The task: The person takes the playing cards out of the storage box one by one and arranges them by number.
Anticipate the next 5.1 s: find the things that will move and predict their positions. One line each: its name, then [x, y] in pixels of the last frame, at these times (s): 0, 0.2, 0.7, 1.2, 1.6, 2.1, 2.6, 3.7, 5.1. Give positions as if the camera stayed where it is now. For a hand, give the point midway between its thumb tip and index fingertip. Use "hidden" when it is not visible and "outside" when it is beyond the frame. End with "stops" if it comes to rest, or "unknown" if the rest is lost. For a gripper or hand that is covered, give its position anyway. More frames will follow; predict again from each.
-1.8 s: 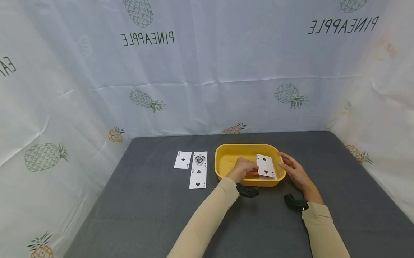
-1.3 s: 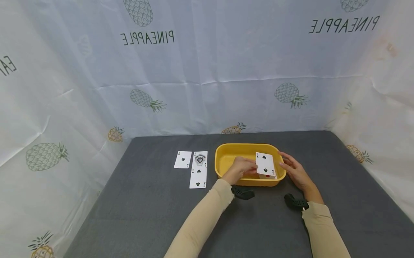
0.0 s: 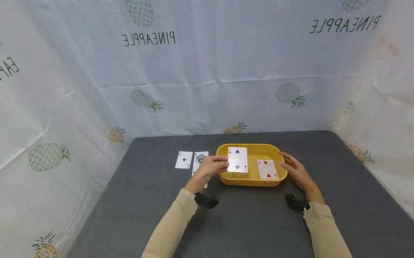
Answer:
two of spades card: [237, 160] [231, 160] [215, 164] [201, 166] [190, 168] [185, 174] [183, 177] stops
left hand: [229, 163] [222, 163] [206, 168] [193, 170] [182, 173] [177, 178] [174, 180] [173, 182] [209, 162]

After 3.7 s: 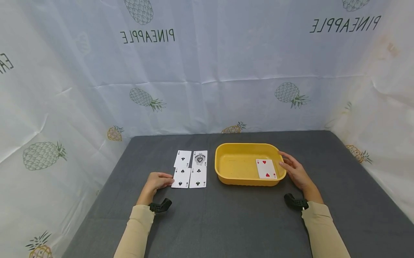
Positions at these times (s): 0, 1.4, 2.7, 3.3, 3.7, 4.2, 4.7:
left hand: [171, 182] [208, 162] [250, 165] [253, 166] [255, 166] [257, 165] [260, 167]

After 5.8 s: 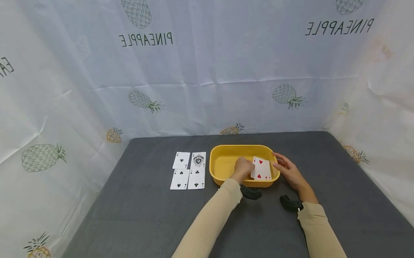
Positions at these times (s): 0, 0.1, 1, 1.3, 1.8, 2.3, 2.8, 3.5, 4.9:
two of hearts card: [261, 168] [259, 169] [254, 164] [251, 163] [240, 162] [216, 161] [196, 164] [172, 170] [162, 179]
left hand: [254, 169] [253, 170] [249, 163] [245, 161] [233, 160] [209, 160] [188, 164] [164, 171] [152, 179]

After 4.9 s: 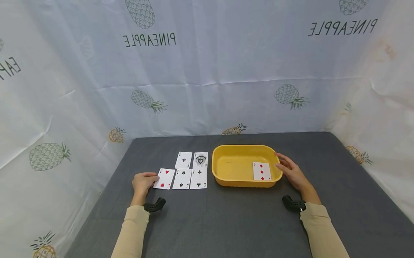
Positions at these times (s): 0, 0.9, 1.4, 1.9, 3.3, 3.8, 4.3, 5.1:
left hand: [154, 179] [153, 179] [155, 175] [176, 165] [250, 166] [254, 168] [258, 169] [259, 169]

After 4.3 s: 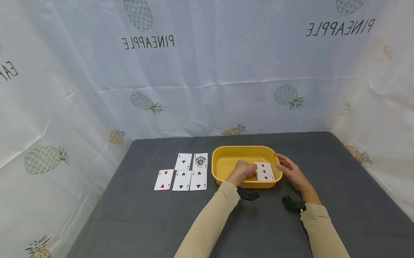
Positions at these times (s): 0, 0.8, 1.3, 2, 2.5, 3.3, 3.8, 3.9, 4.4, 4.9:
three of diamonds card: [265, 171] [263, 168] [259, 169] [255, 163] [252, 159] [228, 172] [211, 188] [208, 192] [197, 200] [195, 202]
left hand: [257, 169] [259, 170] [255, 170] [251, 162] [247, 160] [223, 175] [205, 192] [202, 196] [190, 206] [187, 208]

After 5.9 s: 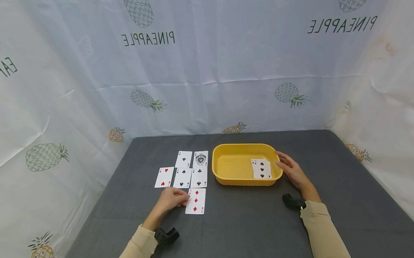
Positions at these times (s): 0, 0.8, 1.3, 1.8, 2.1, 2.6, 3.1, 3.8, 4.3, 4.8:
left hand: [187, 200] [214, 179] [238, 166] [250, 164] [253, 166] [256, 166] [255, 164] [260, 168] [259, 167] [257, 167]

